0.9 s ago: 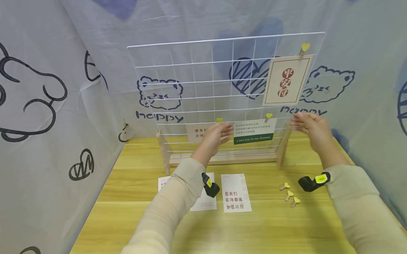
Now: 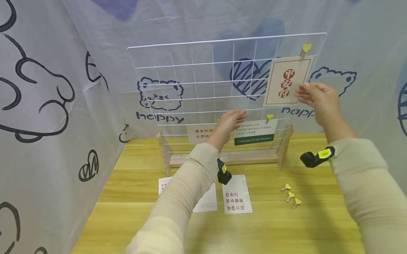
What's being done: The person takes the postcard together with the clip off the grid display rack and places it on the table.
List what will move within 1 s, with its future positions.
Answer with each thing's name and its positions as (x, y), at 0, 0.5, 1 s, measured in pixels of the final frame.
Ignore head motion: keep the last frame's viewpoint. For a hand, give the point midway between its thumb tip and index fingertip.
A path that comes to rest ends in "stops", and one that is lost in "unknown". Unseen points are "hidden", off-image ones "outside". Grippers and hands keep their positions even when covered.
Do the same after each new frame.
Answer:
left hand: (241, 112) (246, 108) (249, 105)
right hand: (295, 87) (302, 63) (306, 49)

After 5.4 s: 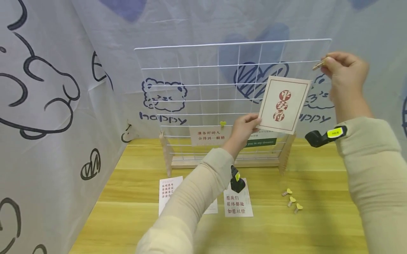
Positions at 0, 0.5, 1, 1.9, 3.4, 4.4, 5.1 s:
white postcard with red border and round seal characters: (282, 105) (278, 120) (275, 139) (271, 165) (265, 189) (265, 194) (267, 196)
wooden clip with yellow heart: (320, 64) (318, 85) (314, 112) (306, 155) (299, 206) (300, 218) (302, 219)
left hand: (258, 118) (254, 132) (252, 148) (252, 172) (248, 189) (248, 193) (250, 196)
right hand: (315, 60) (315, 81) (311, 107) (302, 150) (295, 196) (294, 210) (296, 211)

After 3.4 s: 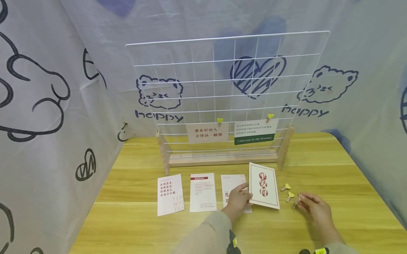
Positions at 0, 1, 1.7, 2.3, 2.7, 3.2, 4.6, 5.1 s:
white postcard with red border and round seal characters: (263, 186) (262, 190) (266, 192) (263, 195) stops
wooden clip with yellow heart: (298, 202) (299, 213) (300, 214) (300, 214) (300, 214) hidden hidden hidden
left hand: (246, 185) (247, 189) (249, 192) (248, 190) (241, 185) (228, 175) (191, 151) (186, 142)
right hand: (294, 191) (292, 206) (294, 206) (299, 199) (294, 193) (278, 183) (239, 145) (229, 131)

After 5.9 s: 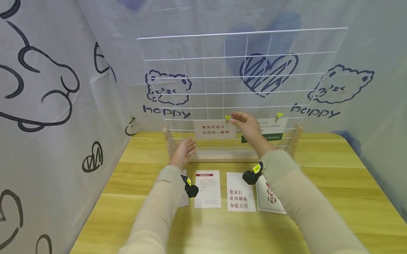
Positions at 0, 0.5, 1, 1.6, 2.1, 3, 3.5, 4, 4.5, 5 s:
pale postcard with two lines of red text: (214, 130) (214, 130) (214, 130) (214, 131) (213, 131) (212, 136) (211, 139) (212, 142) (209, 151) (211, 162)
wooden clip with yellow heart: (228, 119) (227, 119) (227, 119) (227, 119) (227, 119) (229, 120) (230, 118) (232, 120) (232, 130) (239, 142)
left hand: (192, 137) (194, 136) (196, 135) (195, 134) (194, 134) (193, 137) (192, 141) (193, 142) (190, 152) (192, 162)
right hand: (229, 117) (225, 114) (223, 114) (223, 116) (223, 116) (227, 116) (228, 116) (230, 116) (231, 128) (237, 137)

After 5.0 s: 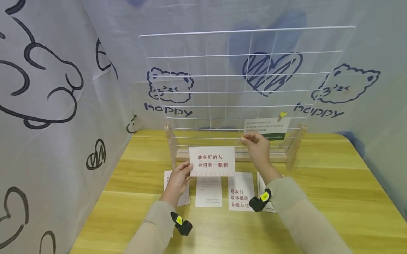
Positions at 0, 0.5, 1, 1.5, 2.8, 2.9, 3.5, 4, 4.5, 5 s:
pale postcard with two lines of red text: (212, 162) (215, 173) (213, 183) (212, 195) (209, 221) (208, 223) (207, 228) stops
wooden clip with yellow heart: (240, 141) (246, 150) (251, 165) (260, 181) (285, 226) (286, 227) (288, 230) (291, 230) stops
left hand: (193, 161) (195, 171) (194, 181) (191, 192) (190, 217) (190, 218) (187, 222) (184, 218) (179, 214) (183, 206)
right hand: (239, 137) (244, 147) (249, 161) (259, 175) (281, 214) (282, 216) (285, 219) (286, 219) (285, 217) (287, 213)

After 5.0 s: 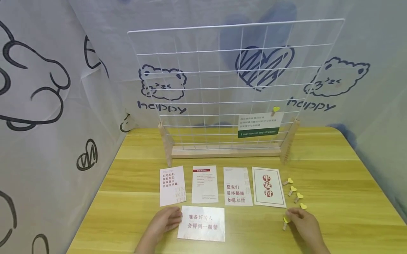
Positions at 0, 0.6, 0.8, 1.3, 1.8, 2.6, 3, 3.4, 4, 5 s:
left hand: (179, 203) (190, 190) (193, 185) (200, 171) (207, 158) (219, 141) (223, 136) (228, 131) (233, 127) (238, 125)
right hand: (282, 206) (277, 193) (274, 187) (272, 172) (272, 158) (271, 138) (273, 125) (276, 115) (274, 109) (270, 107)

